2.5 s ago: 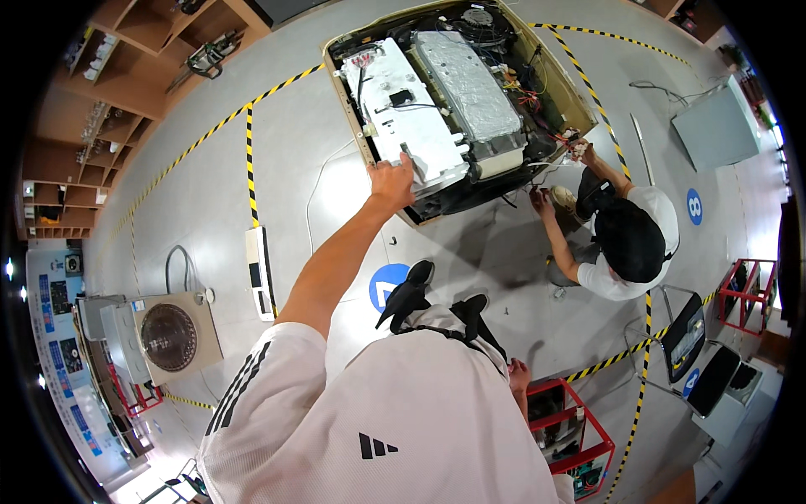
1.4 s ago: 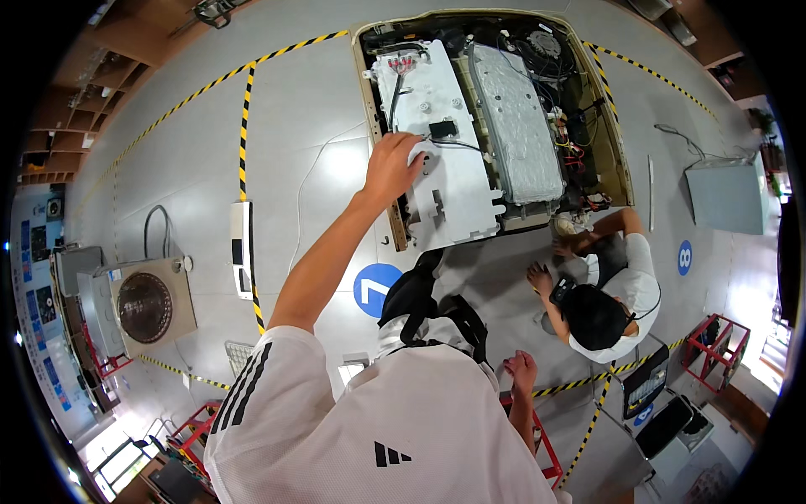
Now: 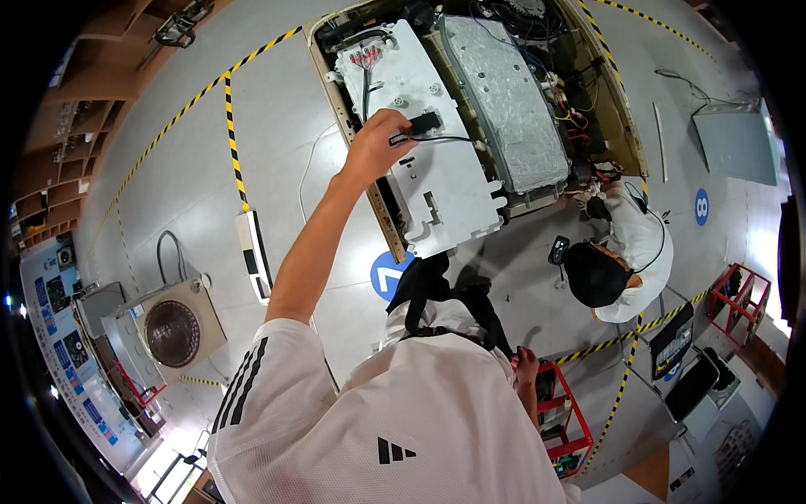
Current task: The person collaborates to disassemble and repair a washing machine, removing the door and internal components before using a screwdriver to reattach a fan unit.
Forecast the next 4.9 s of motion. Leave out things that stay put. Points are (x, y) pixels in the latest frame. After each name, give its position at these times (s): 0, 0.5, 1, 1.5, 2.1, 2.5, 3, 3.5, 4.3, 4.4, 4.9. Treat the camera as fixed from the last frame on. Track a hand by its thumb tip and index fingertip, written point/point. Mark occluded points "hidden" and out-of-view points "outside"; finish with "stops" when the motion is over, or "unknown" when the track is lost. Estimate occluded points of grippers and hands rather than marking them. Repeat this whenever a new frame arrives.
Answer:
thin black cable with small white connector: (438, 139) (455, 144) (385, 134) (378, 142) (372, 144) (403, 156) (407, 171) (413, 146) (415, 137) (412, 138) (419, 150)
left hand: (414, 142)/(411, 125) (436, 149)/(441, 141) (372, 129)/(377, 129) (366, 144)/(372, 141) (358, 152)/(361, 142) (397, 191)/(400, 171) (379, 182)/(389, 170) (370, 167)/(377, 156) (384, 138)/(393, 125) (383, 140)/(394, 127) (370, 150)/(375, 144)
right hand: (520, 347)/(517, 347) (522, 346)/(518, 346) (519, 345)/(516, 345) (524, 341)/(521, 341) (525, 340)/(520, 342) (495, 260)/(500, 246) (420, 198)/(407, 187) (426, 162)/(421, 151) (426, 144)/(419, 132) (424, 147)/(418, 135) (426, 178)/(422, 163)

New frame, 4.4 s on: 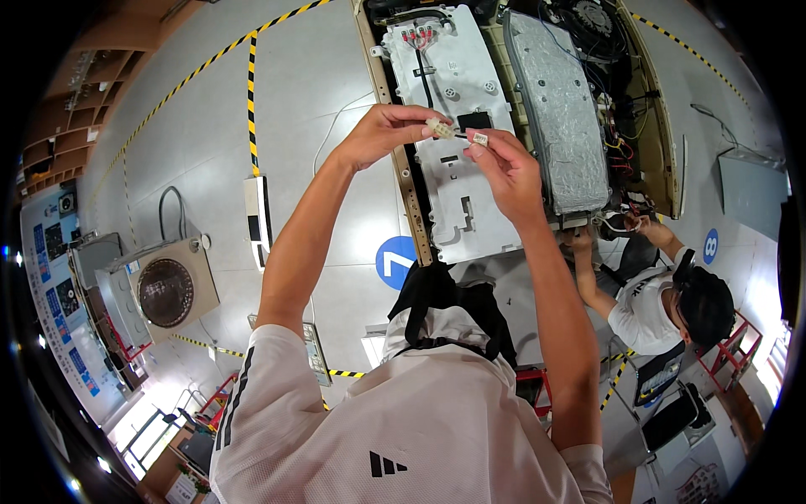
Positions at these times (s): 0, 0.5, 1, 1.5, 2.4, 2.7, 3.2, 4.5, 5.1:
thin black cable with small white connector: (463, 136) (467, 151) (466, 159) (497, 143) (497, 143) (497, 143) hidden hidden hidden
black wire harness with red terminals and cream plug: (427, 88) (419, 91) (418, 91) (412, 88) (404, 82) (404, 82) hidden hidden hidden
left hand: (430, 132)/(443, 120) (412, 140)/(419, 134) (409, 145)/(419, 136) (406, 157)/(422, 146) (442, 235)/(476, 205) (439, 229)/(476, 203) (458, 236)/(477, 218) (466, 244)/(465, 215) (461, 232)/(457, 214)
right hand: (476, 149)/(470, 134) (470, 182)/(469, 166) (463, 193)/(463, 174) (541, 173)/(543, 164) (501, 346)/(500, 338) (505, 345)/(506, 338) (528, 284)/(529, 278) (521, 256)/(522, 252) (519, 245)/(523, 237)

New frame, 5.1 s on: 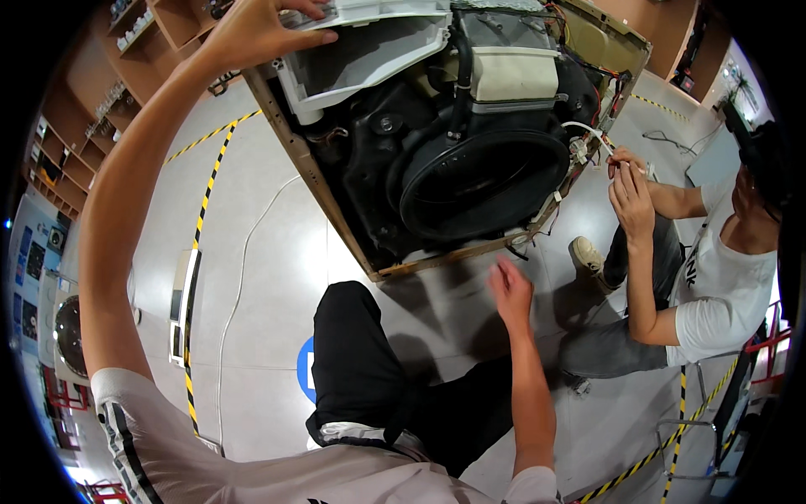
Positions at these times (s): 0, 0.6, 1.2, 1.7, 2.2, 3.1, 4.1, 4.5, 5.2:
left hand: (323, 38)/(315, 14) (325, 36)/(316, 17) (312, 41)/(313, 18) (322, 44)/(312, 23) (320, 45)/(309, 25) (328, 35)/(316, 13) (323, 53)/(330, 15) (325, 74)/(334, 27) (321, 94)/(337, 40)
right hand: (495, 269)/(499, 258) (449, 145)/(459, 133) (452, 151)/(460, 136) (452, 155)/(456, 139) (451, 156)/(459, 139) (451, 178)/(468, 149) (478, 340)/(482, 333) (491, 453)/(495, 463) outside

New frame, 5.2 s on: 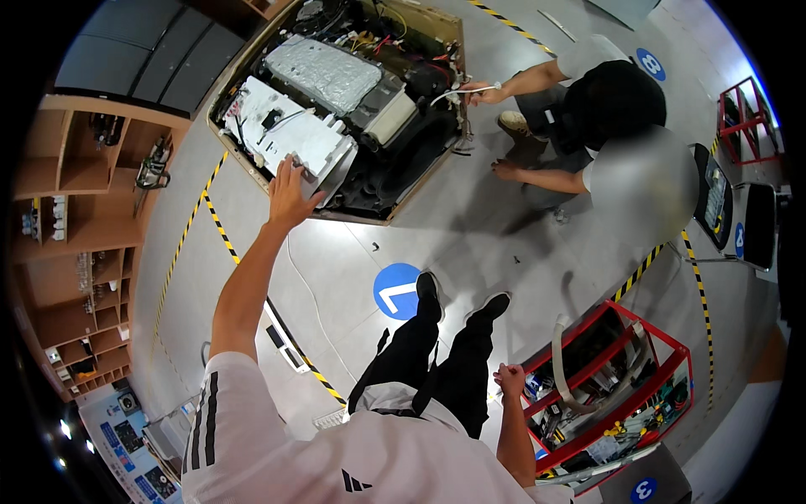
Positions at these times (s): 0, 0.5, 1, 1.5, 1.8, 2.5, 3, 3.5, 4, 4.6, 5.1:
left hand: (319, 193)/(304, 166) (382, 340)/(375, 333) (415, 368)/(412, 368) (413, 348)/(410, 350) (405, 338)/(402, 343) (306, 175)/(288, 165) (306, 175)/(293, 166) unknown
right hand: (502, 364)/(506, 367) (539, 355)/(541, 359) (552, 339)/(553, 343) (554, 343)/(557, 348) (554, 325)/(556, 328) (344, 98)/(336, 64) (357, 106)/(331, 68) (354, 104)/(329, 70) (350, 80)/(348, 56) (379, 85)/(395, 69) (377, 83)/(392, 64)

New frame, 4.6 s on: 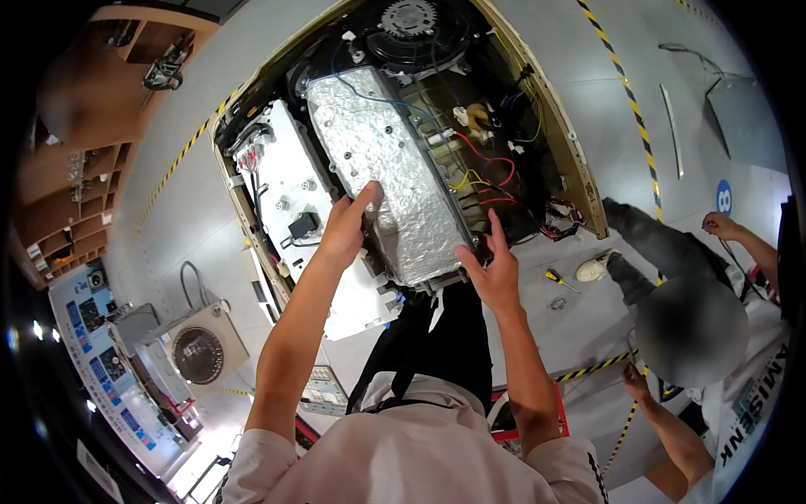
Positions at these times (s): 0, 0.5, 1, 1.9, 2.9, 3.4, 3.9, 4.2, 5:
foil-covered dryer duct with black fan unit: (384, 170) (380, 171) (388, 176) (387, 168) (449, 153) (456, 151) (459, 156) (445, 155) (399, 169)
left hand: (370, 185)/(372, 188) (357, 182)/(352, 195) (359, 180)/(365, 188) (375, 182)/(381, 184) (422, 215)/(408, 187) (419, 217)/(408, 194) (422, 221)/(409, 194) (419, 217)/(408, 187) (382, 163)/(399, 171)
right hand: (459, 250)/(489, 213) (457, 251)/(490, 208) (461, 262)/(510, 210) (465, 249)/(515, 211) (520, 244)/(553, 232) (522, 245)/(549, 232) (522, 243)/(550, 231) (512, 236)/(546, 230) (364, 321)/(401, 307)

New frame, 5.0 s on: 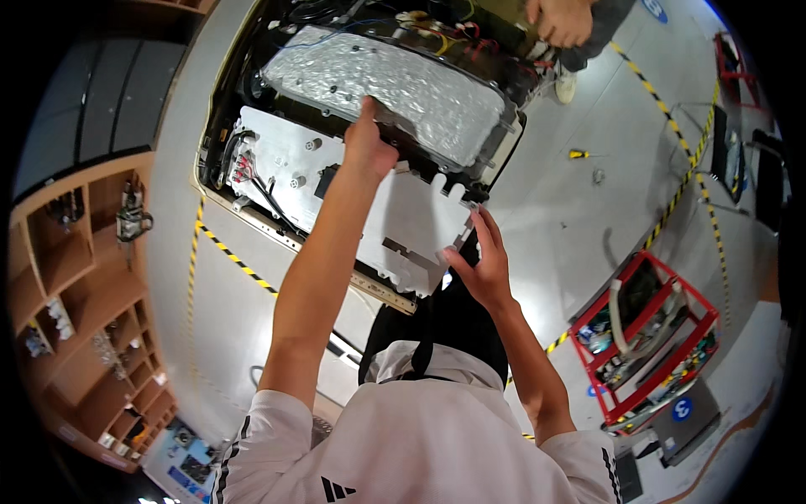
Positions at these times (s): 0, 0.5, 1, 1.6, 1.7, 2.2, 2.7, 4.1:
foil-covered dryer duct with black fan unit: (384, 94) (381, 91) (375, 96) (373, 91) (377, 84) (389, 82) (441, 94) (366, 81)
left hand: (365, 98)/(385, 99) (350, 94)/(374, 98) (347, 101)/(373, 108) (351, 107)/(366, 116) (344, 113)/(355, 117) (216, 122)/(216, 111) (225, 113)/(223, 101) (288, 70)/(301, 80)
right hand: (448, 252)/(474, 212) (439, 253)/(464, 212) (439, 255)/(464, 213) (475, 204)/(487, 184) (482, 182)/(474, 169) (489, 169)/(477, 171) (522, 166)/(516, 157) (479, 84)/(501, 80)

